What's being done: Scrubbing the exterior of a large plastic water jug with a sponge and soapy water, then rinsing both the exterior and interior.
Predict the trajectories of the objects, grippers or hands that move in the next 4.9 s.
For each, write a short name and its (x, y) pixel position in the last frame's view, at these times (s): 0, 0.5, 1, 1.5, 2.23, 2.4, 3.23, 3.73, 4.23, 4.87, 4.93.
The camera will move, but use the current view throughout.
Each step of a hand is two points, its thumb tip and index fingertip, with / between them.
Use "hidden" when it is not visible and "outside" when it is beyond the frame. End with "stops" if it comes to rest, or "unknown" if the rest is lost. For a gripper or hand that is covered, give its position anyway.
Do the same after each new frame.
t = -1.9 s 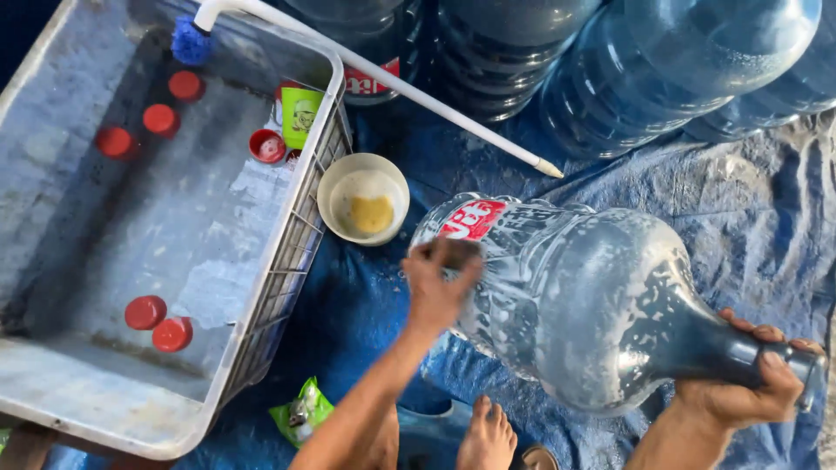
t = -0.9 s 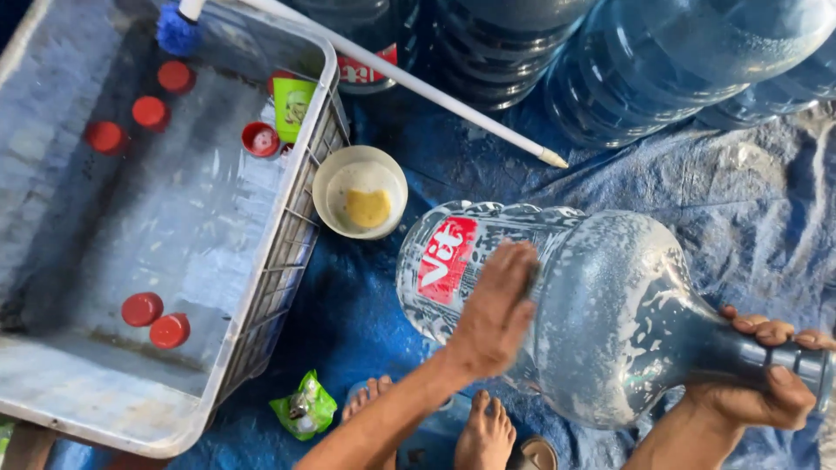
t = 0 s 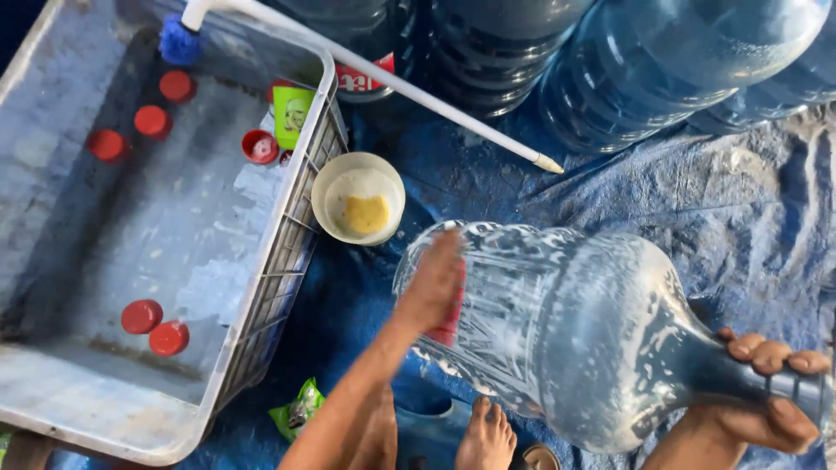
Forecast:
large blue plastic water jug: (581, 333) (579, 333) (568, 326) (574, 312) (590, 321) (584, 320) (581, 312) (592, 285) (564, 255) (564, 248) (566, 245)
dark scouring sponge: hidden hidden hidden (507, 291) hidden hidden (419, 227) (354, 199) stops
lime green plastic cup: (293, 115) (293, 115) (293, 115) (293, 115) (293, 115) (293, 115) (293, 115) (293, 115) (311, 117) (177, 237) (186, 246)
left hand: (458, 266)/(460, 236) (447, 263)/(451, 233) (464, 254)/(467, 224) (513, 316)/(499, 261) (458, 276)/(458, 241) (485, 273)/(484, 231) (421, 239)/(419, 204) (341, 156)/(340, 136) (299, 98)/(300, 107) (196, 251)/(152, 222) (201, 258)/(171, 235)
right hand: (786, 409)/(804, 359) (783, 405)/(798, 354) (763, 384)/(773, 340) (787, 371)/(798, 329) (805, 382)/(812, 343) (787, 381)/(801, 334) (774, 371)/(782, 325) (506, 353)/(482, 345) (712, 234)/(713, 201) (712, 181)/(697, 161) (711, 169)/(704, 144)

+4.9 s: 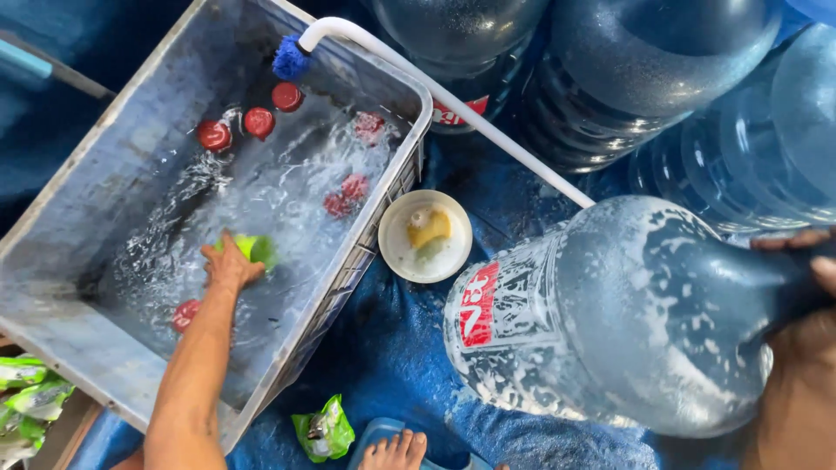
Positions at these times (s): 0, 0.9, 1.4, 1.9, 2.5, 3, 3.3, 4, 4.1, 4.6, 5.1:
large blue plastic water jug: (634, 317) (606, 298) (590, 318) (637, 310) (603, 302) (577, 336) (589, 332) (672, 301) (664, 296) (630, 318) (583, 296)
lime green plastic cup: (251, 251) (520, 130) (663, 82) (304, 145) (260, 243) (424, 109) (570, 93) (235, 273) (226, 282) (270, 233) (489, 53)
left hand: (261, 262)/(238, 237) (499, 132)/(453, 81) (641, 121)/(627, 5) (293, 142)/(234, 114) (248, 263)/(259, 244) (393, 132)/(363, 35) (525, 108)/outside (240, 276)/(204, 255) (249, 294)/(214, 256) (257, 248)/(269, 221) (455, 62)/outside
right hand: (820, 268)/(812, 238) (626, 150)/(753, 105) (599, 135)/(650, 64) (670, 170)/(701, 149) (567, 178)/(679, 91) (496, 241)/(528, 162) (513, 239)/(551, 144) outside outside (593, 160)/(642, 131) (494, 172)/(549, 101)

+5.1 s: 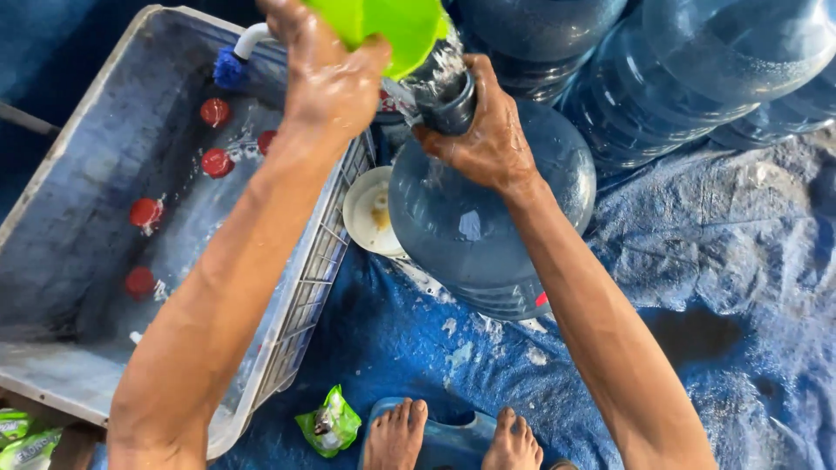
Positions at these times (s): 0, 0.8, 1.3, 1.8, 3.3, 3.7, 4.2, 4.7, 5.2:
large blue plastic water jug: (486, 209) (590, 195) (556, 191) (546, 224) stops
lime green plastic cup: (381, 26) (205, 254) (234, 281) (380, 128) (220, 246) (170, 292) stops
left hand: (370, 46)/outside (211, 254)/(152, 252) (226, 299)/(233, 289) (345, 154)/(342, 117) (256, 247)/(252, 235) (411, 314)/(415, 299) (424, 325)/(424, 317) (423, 334)/(418, 317) (411, 334)/(415, 318)
right hand: (422, 137)/(450, 65) (682, 99)/(718, 81) (603, 140)/(613, 83) (591, 137)/(557, 116) (498, 316)/(490, 288) (473, 310)/(432, 295) (482, 327)/(427, 325) (494, 321)/(429, 319) (497, 324)/(422, 323)

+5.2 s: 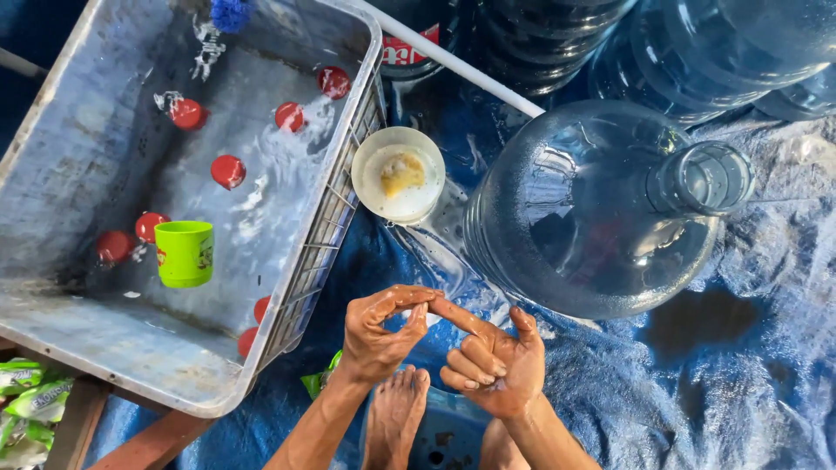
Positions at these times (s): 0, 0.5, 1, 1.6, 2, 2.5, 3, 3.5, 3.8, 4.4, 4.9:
left hand: (424, 315)/(429, 299) (423, 311)/(431, 301) (425, 298)/(431, 288) (447, 321)/(435, 297) (446, 320)/(435, 312) (449, 323)/(439, 314) (456, 326)/(445, 317) (463, 332)/(451, 318) (406, 310)/(472, 300) (364, 303)/(476, 316) (341, 290)/(405, 295)
right hand: (517, 307)/(436, 303) (510, 338)/(432, 307) (423, 375)/(429, 298) (417, 372)/(430, 348) (420, 379)/(433, 358) (424, 385)/(428, 361) (427, 388)/(425, 360) (435, 390)/(431, 362) (450, 345)/(466, 289) (467, 333)/(476, 312) (554, 287)/(549, 291)

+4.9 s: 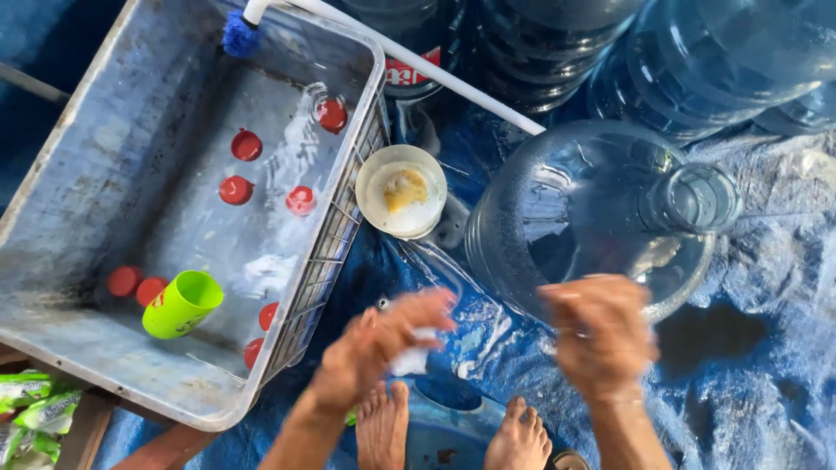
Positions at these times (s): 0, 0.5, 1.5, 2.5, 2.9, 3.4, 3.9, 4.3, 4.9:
large blue plastic water jug: (592, 222) (616, 199) (612, 131) (625, 337) outside outside outside outside (705, 451)
long white brush with blue bristles: (415, 61) (415, 61) outside (767, 79) outside outside outside outside hidden
left hand: (359, 298)/(419, 303) (271, 194)/(280, 192) (440, 17)/(443, 16) unknown
right hand: (562, 298)/(557, 301) (655, 188)/(747, 151) (546, 151)/(603, 87) (523, 182)/(570, 142) (591, 200)/(631, 167) unknown

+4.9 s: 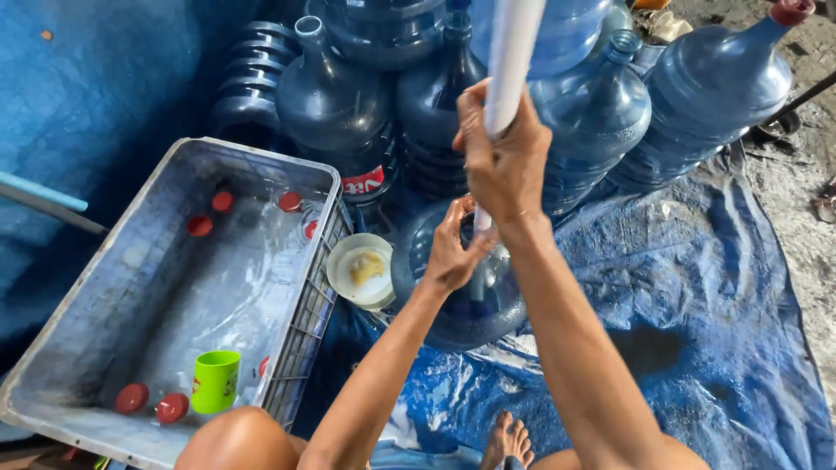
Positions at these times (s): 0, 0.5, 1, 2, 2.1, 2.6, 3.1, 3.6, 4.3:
large blue plastic water jug: (464, 281) (450, 262) (462, 248) (478, 261) (475, 261) stops
long white brush with blue bristles: (500, 117) (487, 160) (501, 176) (467, 202) (474, 199) (462, 191) (481, 183) (463, 197) (478, 201)
left hand: (489, 233)/(482, 199) (513, 242)/(493, 210) (513, 242)/(486, 210) (500, 255)/(476, 221) (500, 256)/(476, 222) (502, 256)/(477, 222) (503, 254)/(477, 221) stops
right hand: (461, 105)/(466, 100) (455, 154)/(465, 183) (472, 154)/(476, 184) (443, 187)/(443, 188) (446, 183)/(445, 188) (441, 178)/(441, 183) (448, 169)/(449, 182) (443, 182)/(444, 194) (448, 182)/(454, 197)

